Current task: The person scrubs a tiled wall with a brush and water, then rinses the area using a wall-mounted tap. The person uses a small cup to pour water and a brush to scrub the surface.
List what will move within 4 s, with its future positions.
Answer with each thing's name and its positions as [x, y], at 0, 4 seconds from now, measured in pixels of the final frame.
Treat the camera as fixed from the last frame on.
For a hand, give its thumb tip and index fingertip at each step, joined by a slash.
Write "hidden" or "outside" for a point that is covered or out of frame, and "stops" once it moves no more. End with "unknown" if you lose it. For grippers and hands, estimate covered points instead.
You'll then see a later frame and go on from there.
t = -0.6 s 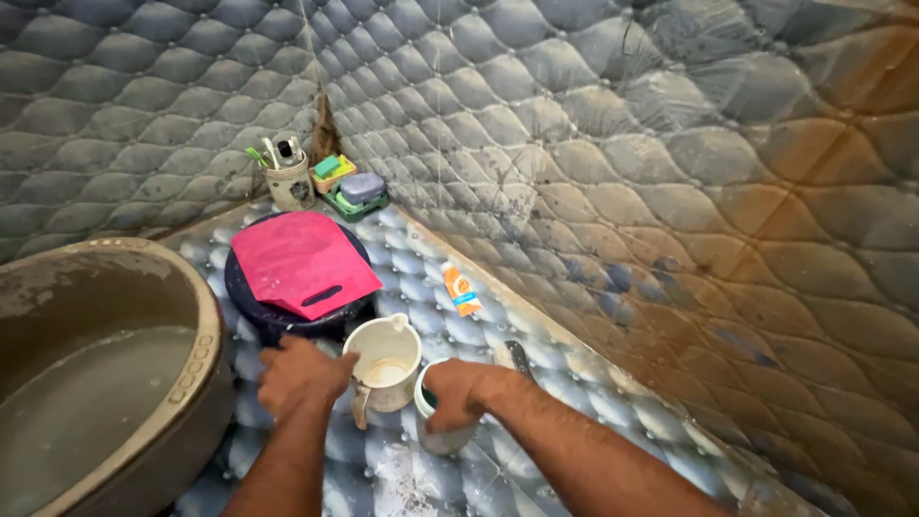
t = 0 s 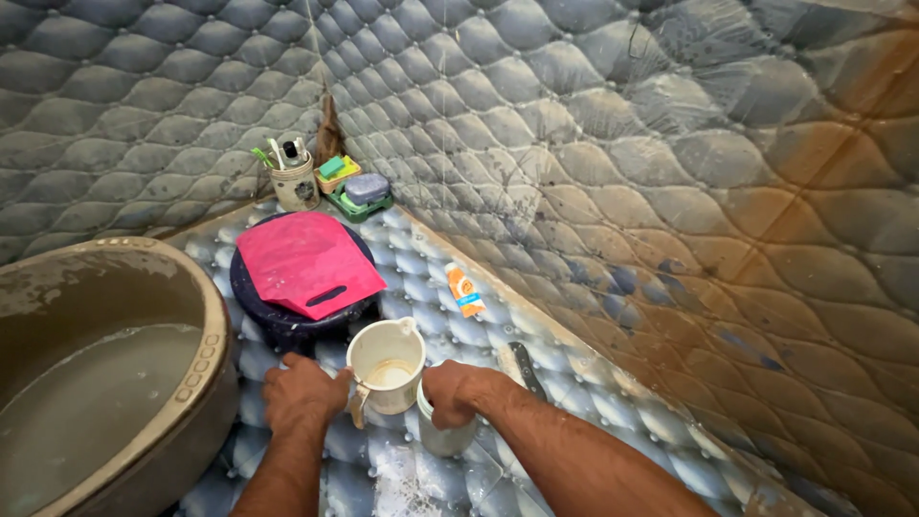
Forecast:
left hand: [352, 371]/[286, 364] [469, 376]/[460, 368]
right hand: [447, 420]/[443, 412] [749, 250]/[743, 185]

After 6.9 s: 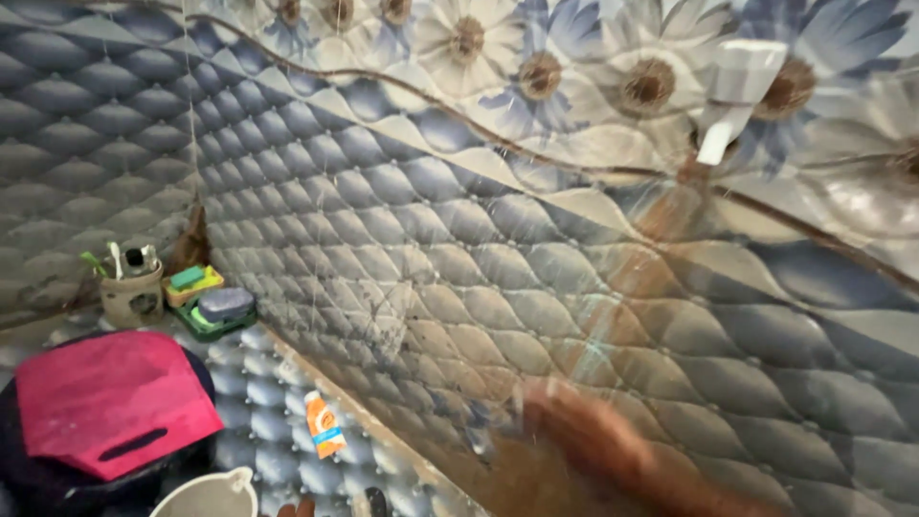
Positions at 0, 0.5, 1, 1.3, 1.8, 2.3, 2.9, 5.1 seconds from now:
right hand: [557, 434]/[528, 397] [515, 469]/[490, 434] [544, 309]/[558, 238] [465, 302]/[470, 235] outside [586, 466]/[561, 429] [503, 330]/[501, 268] unknown

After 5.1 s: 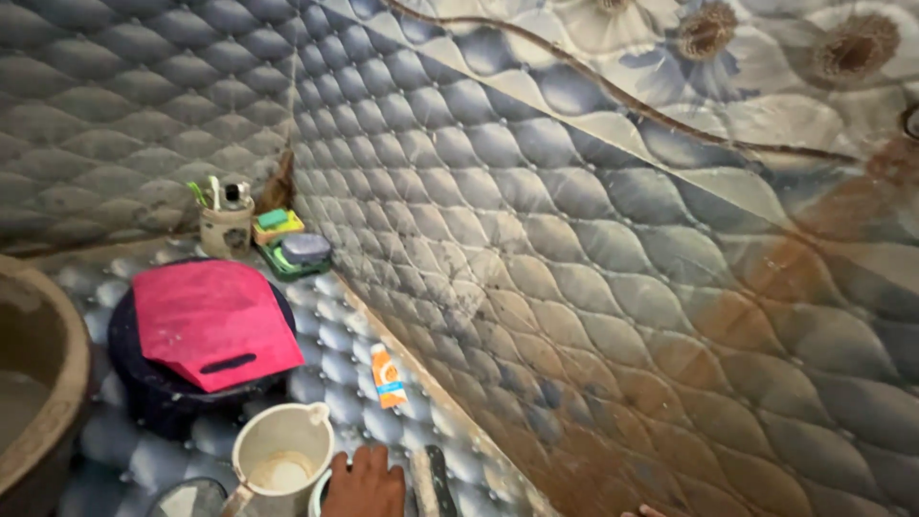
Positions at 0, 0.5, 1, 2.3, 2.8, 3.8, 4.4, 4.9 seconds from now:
grey jar of green cleaning powder: [317, 497] [317, 497] [317, 497] [317, 497] outside outside [375, 504] [378, 504]
left hand: [404, 493]/[389, 474] outside/[390, 489] outside/[392, 489] outside/[394, 482] [417, 499]/[383, 446] outside/[364, 471] outside/[354, 470] outside/[355, 476]

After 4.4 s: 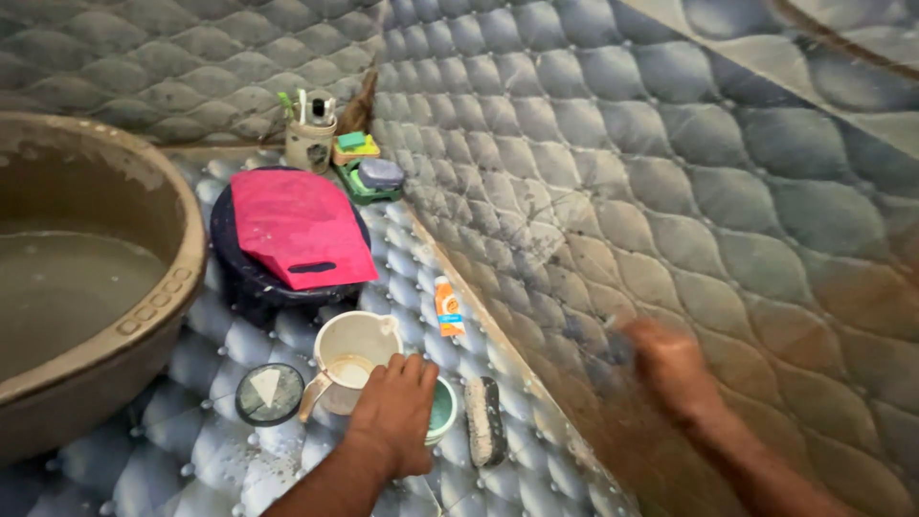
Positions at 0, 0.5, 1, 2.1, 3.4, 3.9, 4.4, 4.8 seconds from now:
grey jar of green cleaning powder: [438, 414] [440, 415] [443, 413] [441, 412] [436, 412] [437, 412] [436, 413] [416, 422]
left hand: [418, 450]/[423, 380] [422, 455]/[424, 385] [422, 452]/[426, 383] [430, 456]/[435, 373] [424, 450]/[424, 384] [425, 452]/[428, 383] [433, 460]/[421, 372] [266, 415]/[258, 343]
right hand: [628, 351]/[618, 342] [591, 427]/[566, 382] [701, 486]/[669, 436] [698, 299]/[722, 226] [629, 495]/[608, 455] [817, 330]/[898, 260] [612, 443]/[612, 391] [556, 494]/[569, 467]

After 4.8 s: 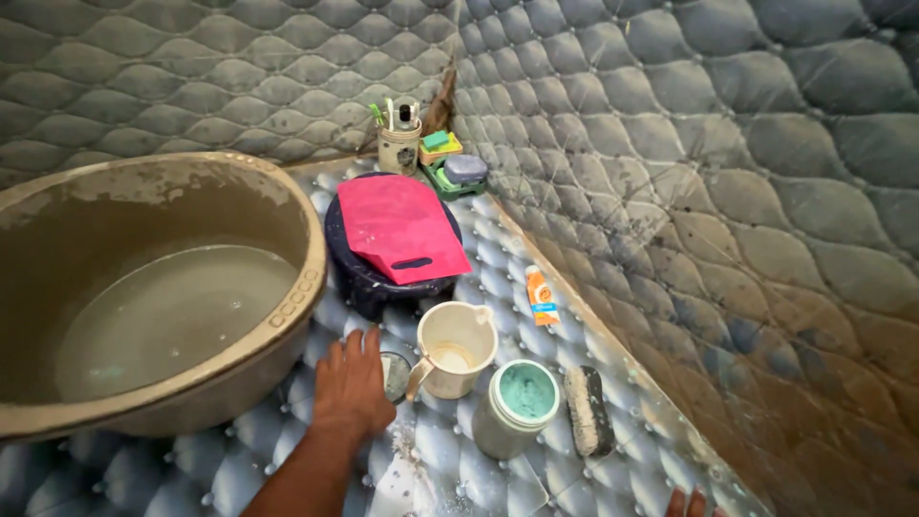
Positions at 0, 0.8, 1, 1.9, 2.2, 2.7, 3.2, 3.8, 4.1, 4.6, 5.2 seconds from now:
grey jar of green cleaning powder: [515, 408] [515, 408] [515, 408] [457, 378] [403, 363] [408, 382] [410, 364] [412, 375] [410, 356] [405, 372] [407, 375]
round dark-rimmed jar lid: [391, 375] [374, 335] [490, 344] [471, 356] [416, 343] [415, 348] [411, 344] [414, 350] [412, 338] [406, 342] [405, 344]
white plastic mug with spout: [457, 348] [457, 348] [457, 348] [412, 317] [364, 308] stops
black scrub brush with white bristles: [589, 411] [589, 411] [589, 411] [589, 411] [589, 411] [589, 411] [589, 411] [570, 438] [567, 436] [650, 278] outside
left hand: [383, 396]/[372, 332] [416, 355]/[350, 306] [503, 379]/[480, 304] [494, 393]/[480, 324] [443, 380]/[431, 313] [424, 391]/[423, 320] [427, 407]/[420, 319] [430, 384]/[420, 318] [418, 359]/[417, 324] [413, 364]/[412, 338] [419, 355]/[412, 349]
right hand: [672, 491]/[685, 463] outside outside/[676, 511] outside/[673, 500] outside/[677, 495] outside/[684, 487] [592, 495]/[634, 424] [576, 481]/[602, 456] [562, 460]/[560, 458] [665, 281]/[635, 290] outside

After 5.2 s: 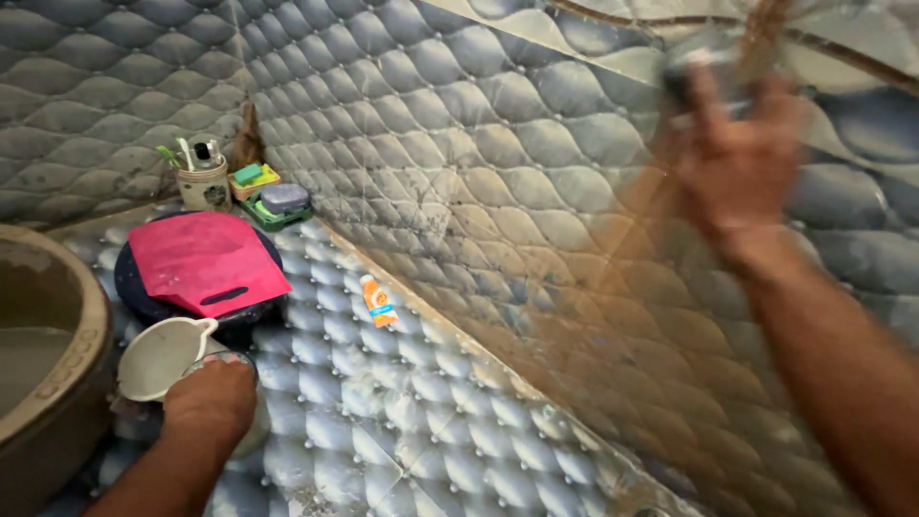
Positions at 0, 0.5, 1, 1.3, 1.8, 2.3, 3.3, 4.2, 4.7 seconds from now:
grey jar of green cleaning powder: [241, 409] [231, 403] [235, 399] [233, 390] [230, 386] [230, 385] [228, 405] [231, 404] [223, 399]
black scrub brush with white bristles: [707, 79] [599, 278] [611, 274] [708, 83] [641, 253] [632, 276] [730, 71] [633, 215] [603, 168]
left hand: [238, 382]/[233, 379] [226, 391]/[224, 377] [228, 405]/[223, 376] [229, 394]/[224, 371] [232, 386]/[227, 373] [228, 383]/[224, 378] [224, 400]/[222, 401] stops
right hand: [672, 134]/[683, 84] [634, 289]/[582, 268] [646, 295]/[600, 271] [718, 162]/[677, 123] [678, 284]/[625, 242] [658, 302]/[637, 267] [702, 140]/[692, 103] [635, 256]/[642, 241] [638, 223]/[592, 189]

